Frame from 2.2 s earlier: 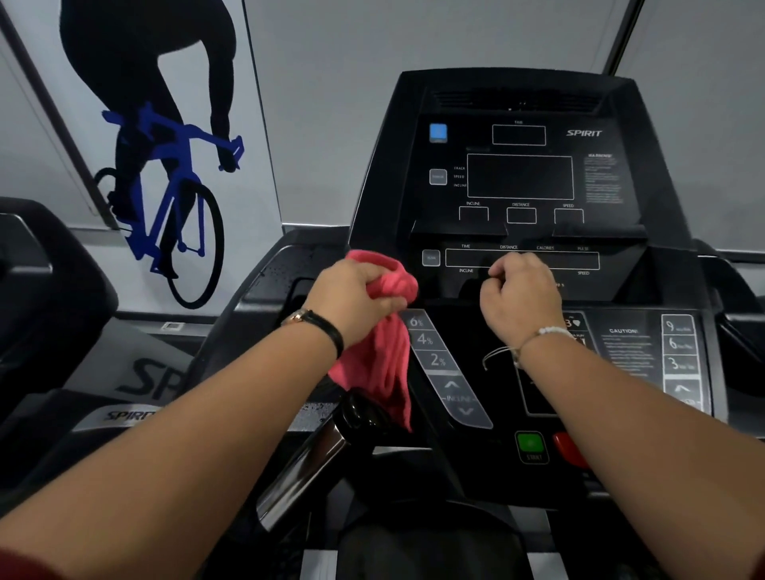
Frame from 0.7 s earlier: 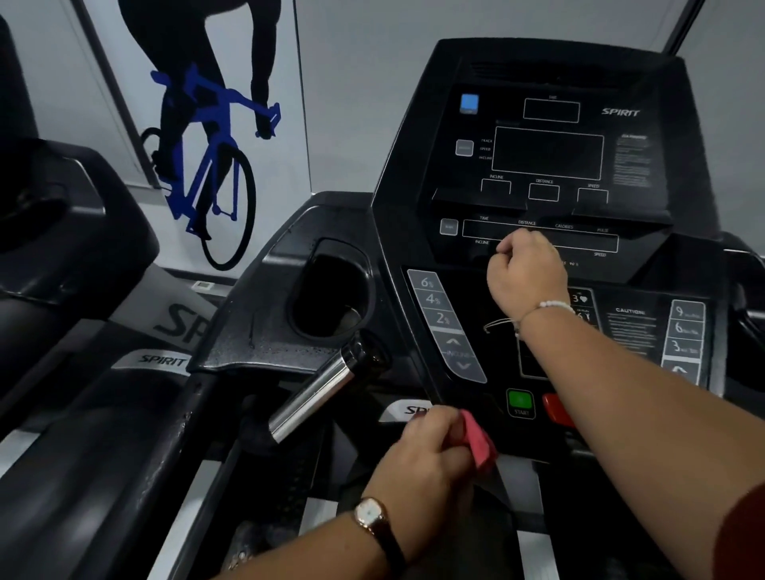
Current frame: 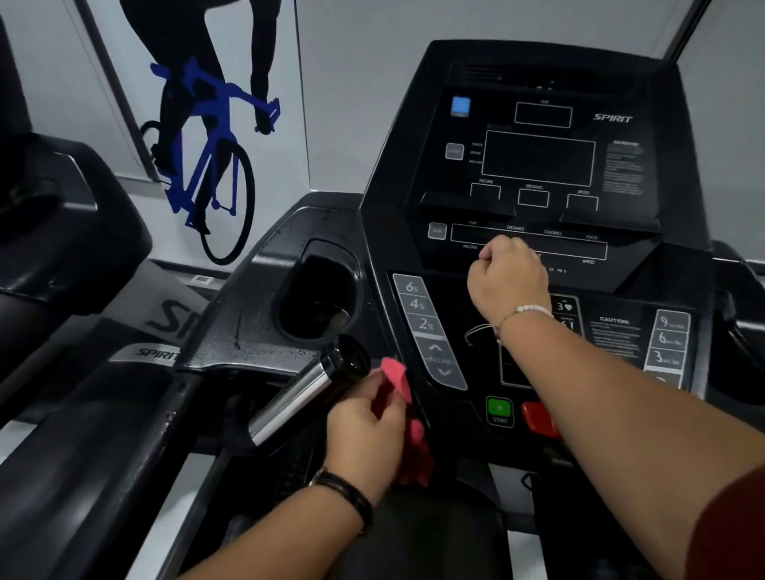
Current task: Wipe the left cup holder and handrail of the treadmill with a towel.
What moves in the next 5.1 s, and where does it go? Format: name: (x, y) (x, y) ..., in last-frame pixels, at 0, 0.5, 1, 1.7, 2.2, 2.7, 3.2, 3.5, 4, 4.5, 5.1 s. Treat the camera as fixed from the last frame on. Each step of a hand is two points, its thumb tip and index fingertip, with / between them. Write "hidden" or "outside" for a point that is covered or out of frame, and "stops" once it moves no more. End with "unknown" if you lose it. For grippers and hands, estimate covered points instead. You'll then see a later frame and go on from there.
pink towel: (408, 421) (405, 400) (375, 391) (385, 334) (370, 344) (370, 343) (342, 333) (350, 328) (364, 338) (382, 340) (363, 336)
left hand: (404, 377)/(414, 377) (400, 390)/(395, 341) (432, 405)/(441, 419) (373, 336)/(402, 335) (368, 338)/(374, 354) (369, 366)/(374, 365) (344, 347)/(359, 361) (341, 350)/(369, 339) (366, 313)/(382, 300) (377, 318)/(377, 280) (359, 325)/(378, 305)
right hand: (484, 259)/(481, 256) (487, 259)/(484, 257) (487, 261)/(483, 263) (487, 260)/(485, 263) (485, 260)/(486, 264) (484, 260)/(486, 264) (382, 256)/(371, 250) (394, 255)/(380, 248) (389, 255)/(380, 249) stops

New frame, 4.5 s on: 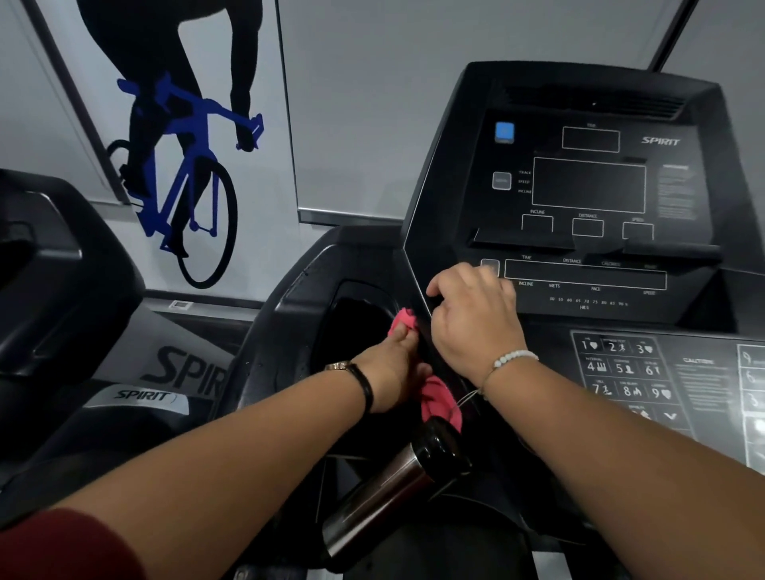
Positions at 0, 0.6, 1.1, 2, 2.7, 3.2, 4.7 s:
pink towel: (433, 389) (416, 388) (420, 361) (383, 254) (409, 338) hidden (374, 284)
left hand: (427, 365)/(417, 320) (412, 378)/(427, 351) (418, 345)/(417, 334) (410, 312)/(392, 251) (389, 359)/(413, 339) (397, 269)/(392, 269) (397, 222)/(398, 223)
right hand: (446, 304)/(432, 294) (445, 305)/(433, 295) (444, 303)/(431, 295) (408, 240)/(407, 203) (409, 241)/(408, 206) stops

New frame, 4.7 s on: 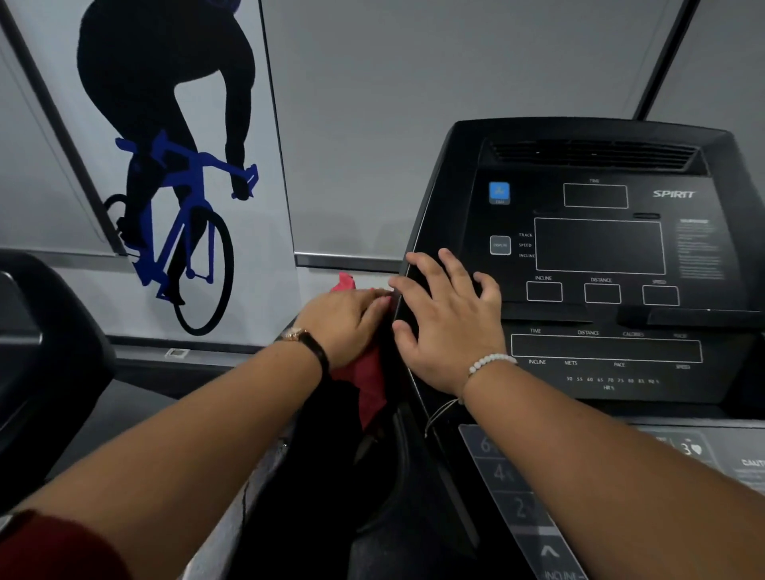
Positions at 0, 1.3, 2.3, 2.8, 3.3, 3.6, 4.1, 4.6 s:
pink towel: (363, 365) (355, 337) (349, 335) (348, 337) (347, 333) (315, 359) (307, 334) (310, 373)
left hand: (386, 295)/(389, 291) (334, 289)/(339, 290) (373, 320)/(329, 284) (350, 295)/(346, 269) (309, 276)/(316, 294) (332, 353)/(297, 301) (273, 305)/(263, 306) (304, 336)/(269, 323)
right hand: (399, 321)/(398, 282) (400, 320)/(398, 281) (400, 321)/(398, 283) (399, 323)/(396, 284) (360, 316)/(392, 278) stops

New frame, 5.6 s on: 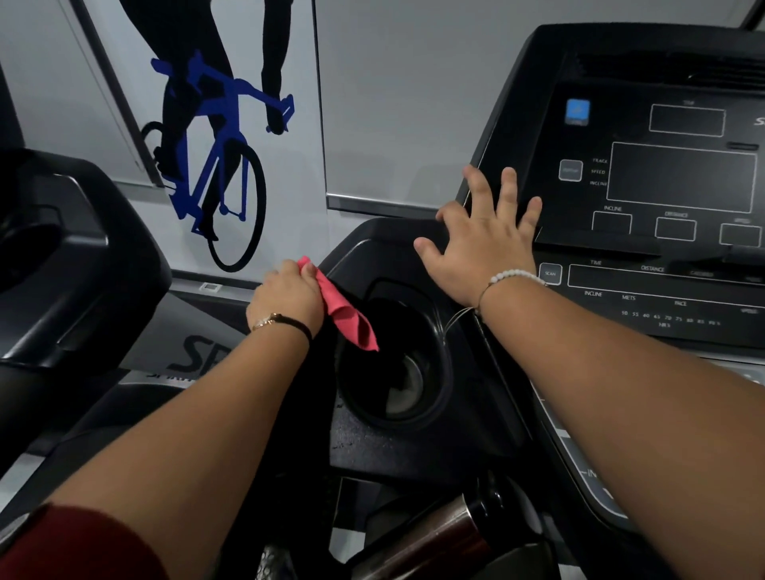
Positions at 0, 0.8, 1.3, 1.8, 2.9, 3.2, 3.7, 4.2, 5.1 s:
pink towel: (341, 309) (330, 321) (318, 322) (339, 355) (338, 400) (336, 365) (341, 407) (333, 402) (372, 405)
left hand: (306, 259)/(293, 272) (293, 290)/(284, 289) (362, 349)/(354, 293) (346, 351)/(341, 301) (347, 391)/(335, 336) (338, 348)/(316, 306) (368, 400)/(350, 348) (331, 377)/(308, 330) (433, 436)/(420, 388)
right hand: (419, 238)/(442, 222) (419, 241)/(442, 221) (423, 242)/(441, 222) (427, 244)/(443, 223) (430, 249)/(442, 229) (448, 242)/(443, 242) (474, 340)/(468, 321) (484, 342)/(471, 324) (483, 342)/(472, 326)

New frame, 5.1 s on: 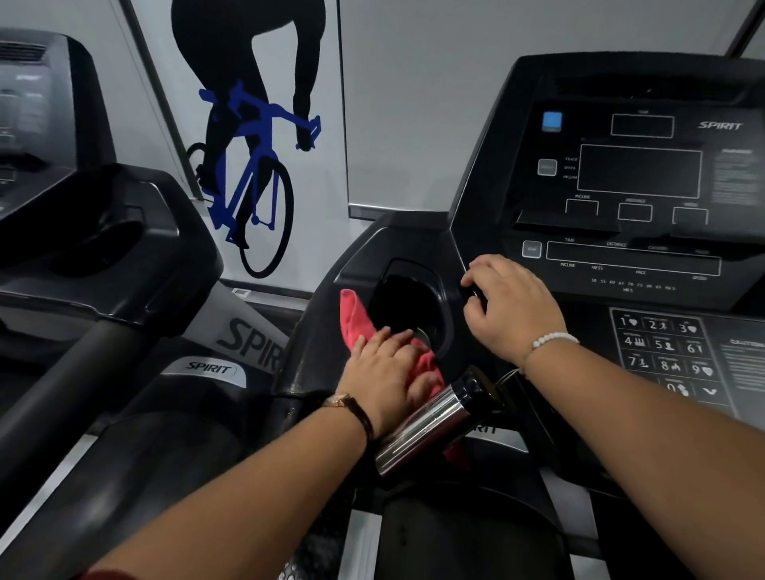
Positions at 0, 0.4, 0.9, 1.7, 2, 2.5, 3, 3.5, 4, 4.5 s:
pink towel: (388, 349) (448, 359) (428, 331) (425, 382) (459, 344) (426, 332) (441, 346) (418, 365) (453, 361) (431, 362)
left hand: (435, 369)/(426, 340) (437, 347)/(425, 359) (430, 331)/(425, 333) (429, 347)/(436, 337) (453, 333)/(462, 324) (431, 343)/(413, 341) (456, 341)/(431, 357) (418, 362)/(418, 327) (458, 371)/(489, 354) (442, 379)/(451, 350)

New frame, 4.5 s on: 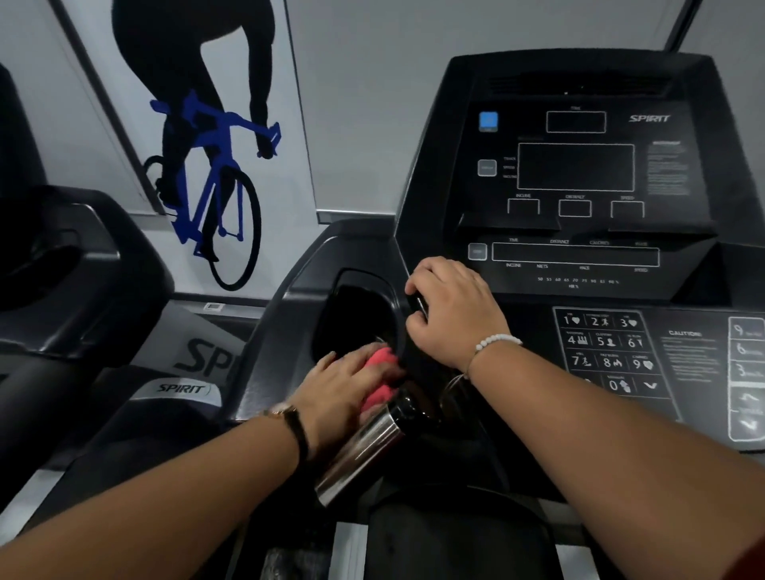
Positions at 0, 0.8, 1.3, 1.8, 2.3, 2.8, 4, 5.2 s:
pink towel: (380, 377) (269, 363) (290, 341) (291, 319) (289, 355) (268, 401) (266, 384) (336, 496)
left hand: (390, 394)/(402, 362) (270, 382)/(267, 376) (302, 359)/(293, 314) (316, 341)/(320, 318) (300, 356)/(261, 326) (301, 433)/(281, 383) (290, 400)/(299, 364) (322, 434)/(328, 454)
right hand: (419, 312)/(411, 295) (424, 314)/(414, 294) (421, 316)/(414, 298) (418, 314)/(411, 294) (421, 310)/(413, 292) (345, 350)/(368, 380) (377, 347)/(391, 359) (370, 336)/(383, 360)

